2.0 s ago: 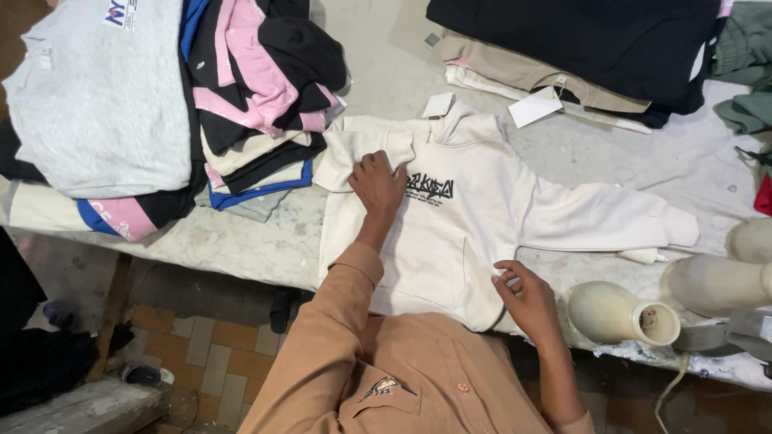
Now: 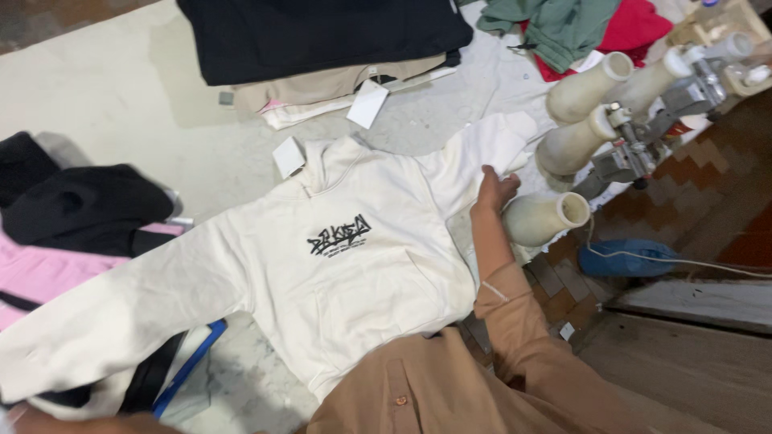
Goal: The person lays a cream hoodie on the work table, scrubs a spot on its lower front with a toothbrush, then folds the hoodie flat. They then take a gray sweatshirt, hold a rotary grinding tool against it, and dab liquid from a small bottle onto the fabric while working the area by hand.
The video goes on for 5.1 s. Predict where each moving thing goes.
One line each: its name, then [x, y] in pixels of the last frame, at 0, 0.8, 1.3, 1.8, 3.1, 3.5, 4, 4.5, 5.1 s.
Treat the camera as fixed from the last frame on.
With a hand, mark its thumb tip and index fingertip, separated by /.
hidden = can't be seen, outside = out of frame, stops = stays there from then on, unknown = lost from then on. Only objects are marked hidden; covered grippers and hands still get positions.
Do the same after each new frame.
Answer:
cream hoodie with black graffiti print: [350, 259] [355, 254] [357, 253] [347, 253] [350, 263] [352, 273] [360, 283] [360, 290] [362, 289]
right hand: [487, 155]/[517, 162] [363, 267]/[342, 259] [425, 235]/[406, 218] [439, 234]/[426, 217] [449, 305]/[443, 311] [452, 311]/[448, 315] [442, 311]/[445, 293] [421, 191]/[428, 182] [381, 198]/[397, 163]

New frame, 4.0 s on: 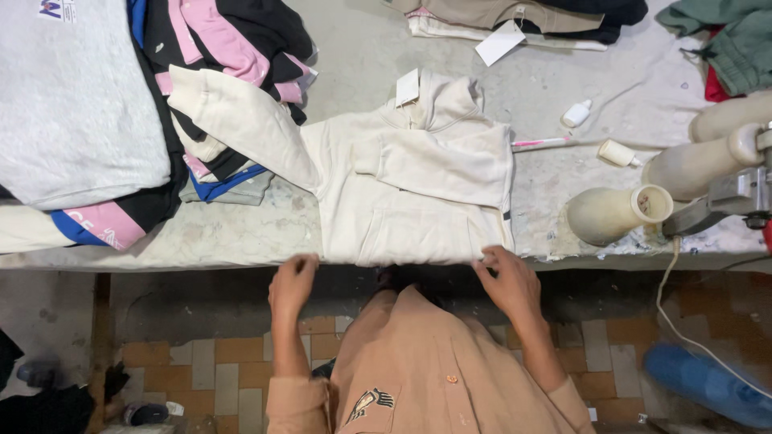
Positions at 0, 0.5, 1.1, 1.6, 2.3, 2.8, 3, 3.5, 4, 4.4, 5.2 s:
cream hoodie with black graffiti print: [416, 187] [413, 186] [415, 179] [401, 169] [401, 187] [355, 122] [334, 149] [434, 135] [428, 135] [426, 162] [425, 164]
left hand: [317, 255]/[310, 259] [294, 166]/[262, 168] [456, 148]/[456, 95] [404, 195]/[391, 186] [334, 188]/[337, 173] [140, 304]/[136, 305] [337, 311]/[324, 305] [452, 278]/[458, 244] [319, 167]/[308, 180] [344, 262]/[334, 269] [355, 224]/[356, 240]
right hand: [476, 264]/[488, 253] [516, 137]/[527, 134] [475, 129]/[507, 106] [498, 242]/[505, 237] [474, 256]/[483, 232] [403, 31]/outside unknown

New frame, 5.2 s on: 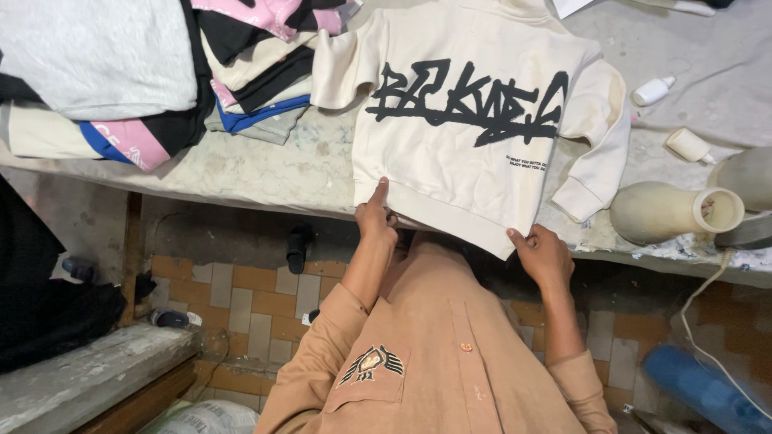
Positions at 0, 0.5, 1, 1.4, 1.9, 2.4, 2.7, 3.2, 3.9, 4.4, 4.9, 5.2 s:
cream hoodie with black graffiti print: [464, 121] [471, 116] [467, 110] [468, 107] [461, 97] [453, 101] [450, 100] [441, 100] [444, 102] [461, 109] stops
small white dropper bottle: [653, 90] [653, 90] [665, 89] [646, 80] [419, 197] [421, 191] [421, 186] [414, 184] [589, 102] [697, 67] [636, 80] [636, 80]
pink and white toothbrush: hidden hidden hidden hidden hidden hidden hidden hidden hidden hidden [628, 114] [603, 127]
left hand: [380, 176]/[378, 192] [386, 196]/[381, 201] [379, 194]/[383, 208] [372, 194]/[382, 216] [354, 195]/[377, 183] [366, 193]/[388, 184] [372, 192]/[393, 184] [382, 188]/[405, 189] [378, 182]/[391, 178] [355, 196]/[373, 187] [358, 195]/[373, 187] [362, 189]/[376, 179]
right hand: [508, 233]/[523, 243] [570, 169]/[579, 181] [676, 66]/[695, 89] [624, 74]/[651, 63] [412, 201]/[417, 186] [414, 196]/[416, 179] [411, 192]/[414, 175] [406, 186]/[408, 169] [565, 105]/[596, 87] [672, 53]/[721, 44] [604, 124]/[619, 100] [597, 138]/[603, 128]

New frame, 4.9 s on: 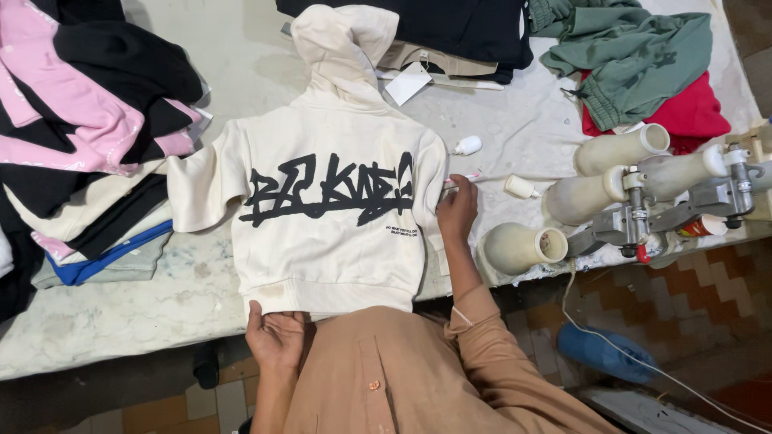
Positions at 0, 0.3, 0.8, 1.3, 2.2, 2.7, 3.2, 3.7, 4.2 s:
pink and white toothbrush: [464, 178] [452, 187] [458, 208] [302, 274] [305, 269] [308, 259] [295, 286] [297, 271] [294, 262]
left hand: [252, 300]/[266, 286] [254, 293]/[267, 277] [246, 288]/[262, 268] [248, 294]/[260, 270] [249, 290]/[264, 265] [262, 296]/[267, 284] [265, 293]/[269, 288] [268, 291]/[273, 286] [255, 295]/[264, 278]
right hand: [451, 185]/[456, 166] [451, 193]/[453, 185] [462, 227]/[457, 216] [333, 279]/[306, 267] [328, 281]/[310, 268] [341, 266]/[315, 254] [331, 279]/[299, 267] stops

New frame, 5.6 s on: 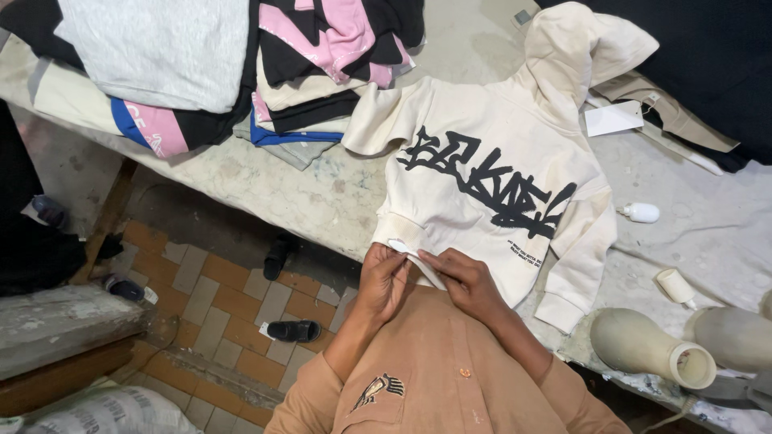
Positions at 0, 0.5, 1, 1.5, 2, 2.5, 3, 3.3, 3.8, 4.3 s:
pink and white toothbrush: [413, 252] [422, 245] [437, 221] [442, 217] [449, 230] [453, 229] [490, 215] [454, 225] [423, 239] [468, 242]
left hand: [402, 250]/[402, 232] [403, 245]/[404, 227] [415, 242]/[418, 228] [423, 251]/[426, 239] [423, 247]/[424, 227] [422, 241]/[421, 216] [391, 231]/[413, 208] [364, 215]/[412, 195] [360, 218]/[417, 199] [382, 224]/[415, 204]
right hand: [448, 268]/[428, 243] [448, 262]/[434, 238] [454, 254]/[440, 226] [454, 252]/[441, 226] [462, 258]/[450, 230] [460, 259]/[452, 235] [494, 244]/[490, 219] [473, 250]/[465, 224] [455, 255]/[441, 231] [457, 251]/[460, 227]

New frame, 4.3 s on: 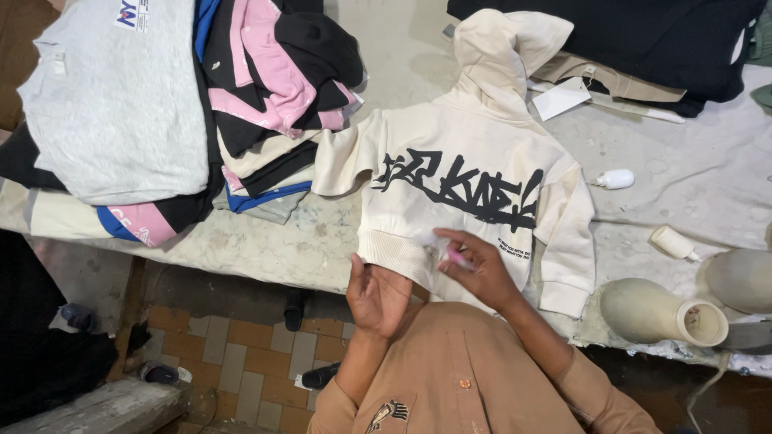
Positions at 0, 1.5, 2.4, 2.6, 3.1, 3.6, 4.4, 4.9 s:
cream hoodie with black graffiti print: [458, 201] [459, 201] [459, 200] [459, 199] [460, 198] [451, 200] [452, 200] [466, 187]
pink and white toothbrush: [449, 252] [452, 237] [432, 246] [425, 257] [503, 222] [664, 153] [730, 184] [737, 215]
left hand: [360, 257]/[389, 230] [430, 256]/[418, 233] [426, 255]/[426, 249] [429, 251]/[426, 247] [419, 241]/[407, 226] [395, 267]/[389, 266] [377, 267]/[377, 267] [380, 248]/[382, 244]
right hand: [440, 263]/[437, 240] [443, 247]/[449, 247] [436, 256]/[447, 247] [429, 261]/[447, 254] [496, 234]/[496, 236] [633, 156]/[644, 167] [703, 179]/[712, 192] [471, 152]/[483, 127]

